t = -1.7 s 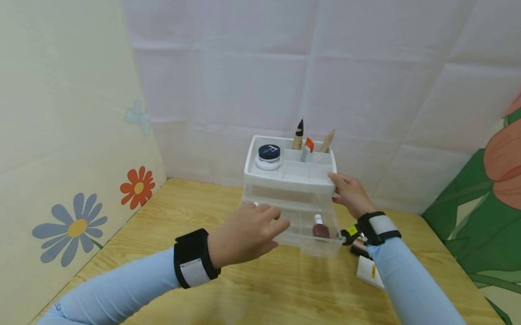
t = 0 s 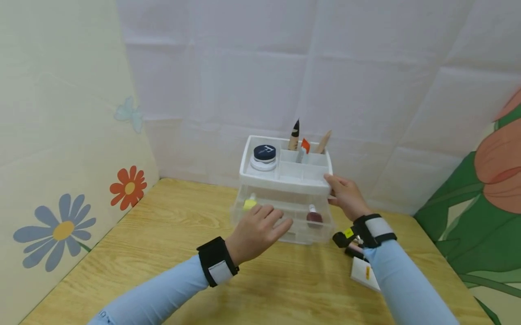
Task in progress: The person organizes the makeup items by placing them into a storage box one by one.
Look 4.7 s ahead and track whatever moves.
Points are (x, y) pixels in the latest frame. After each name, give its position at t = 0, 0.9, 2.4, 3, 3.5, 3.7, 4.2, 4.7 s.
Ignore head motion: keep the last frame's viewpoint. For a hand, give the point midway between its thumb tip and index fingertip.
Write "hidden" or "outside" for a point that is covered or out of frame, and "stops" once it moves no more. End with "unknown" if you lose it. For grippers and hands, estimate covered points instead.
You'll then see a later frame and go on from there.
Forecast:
clear plastic drawer: (282, 212) (283, 195) stops
left hand: (295, 221) (297, 197) (285, 183) (254, 159) (259, 162) stops

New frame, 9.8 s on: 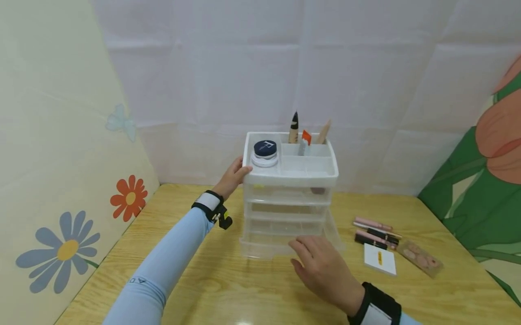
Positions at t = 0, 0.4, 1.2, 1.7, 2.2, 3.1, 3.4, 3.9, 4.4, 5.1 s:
pink cosmetic tube: (373, 223) (373, 223) (373, 223) (370, 223) (368, 223) (378, 203) (374, 196) (324, 205) (290, 228) (288, 246)
right hand: (302, 252) (335, 228) (379, 213) (379, 223) (378, 223) (383, 204) (379, 197) (328, 210) (298, 231) (295, 244)

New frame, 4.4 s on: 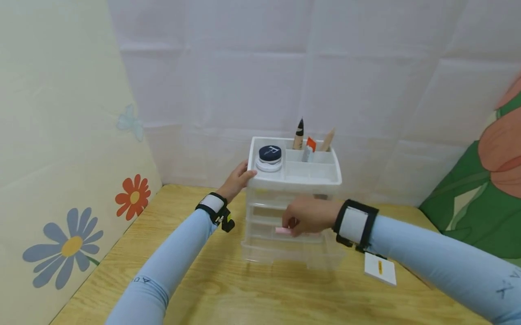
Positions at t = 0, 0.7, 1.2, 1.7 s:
pink cosmetic tube: (295, 232) (290, 250) (290, 250) (291, 254)
right hand: (300, 235) (297, 249) (295, 248) (304, 230)

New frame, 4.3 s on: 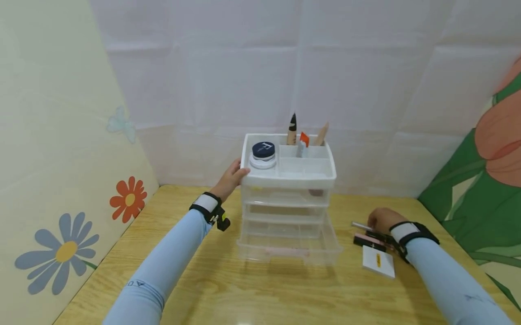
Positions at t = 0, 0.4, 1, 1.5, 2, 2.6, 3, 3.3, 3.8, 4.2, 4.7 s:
thin white and gold makeup pencil: (372, 229) (373, 227) (383, 205) (365, 200) (311, 214) (290, 235) (288, 240) (287, 242) stops
right hand: (385, 230) (384, 228) (390, 206) (375, 204) (322, 218) (300, 236) (297, 241) (297, 244) (297, 244) (298, 244) (302, 232)

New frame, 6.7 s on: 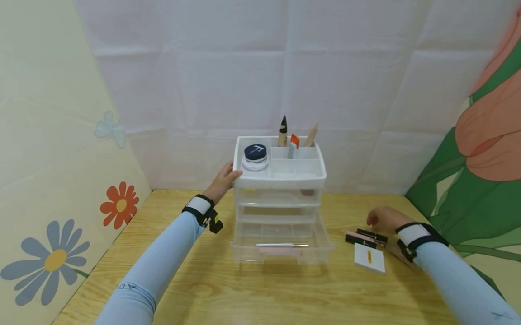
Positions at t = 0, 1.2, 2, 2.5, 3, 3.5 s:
black lipstick tube: (372, 235) (370, 234) (370, 213) (361, 202) (330, 204) (295, 216)
right hand: (383, 228) (380, 233) (376, 214) (368, 205) (338, 209) (303, 222)

